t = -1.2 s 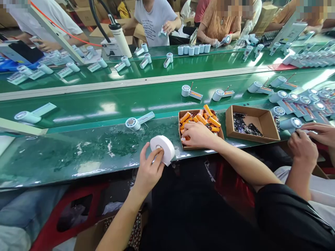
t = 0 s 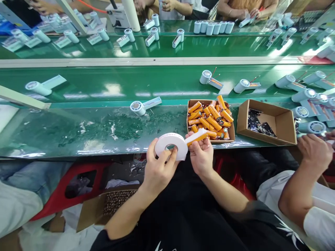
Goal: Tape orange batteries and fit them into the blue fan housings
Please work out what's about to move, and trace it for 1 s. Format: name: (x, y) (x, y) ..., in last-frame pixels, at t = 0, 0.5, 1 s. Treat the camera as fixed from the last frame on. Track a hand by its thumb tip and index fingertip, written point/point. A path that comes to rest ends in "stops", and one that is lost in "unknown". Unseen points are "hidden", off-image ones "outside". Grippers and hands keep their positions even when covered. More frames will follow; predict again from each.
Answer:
white tape roll: (171, 147) (164, 141) (164, 141)
orange battery: (197, 138) (217, 112) (184, 75)
light blue fan housing: (144, 106) (144, 106) (162, 90)
left hand: (174, 159)/(179, 151) (149, 116)/(149, 111) (160, 95)/(161, 95)
right hand: (193, 140)/(194, 132) (218, 120)/(227, 99) (181, 76)/(183, 67)

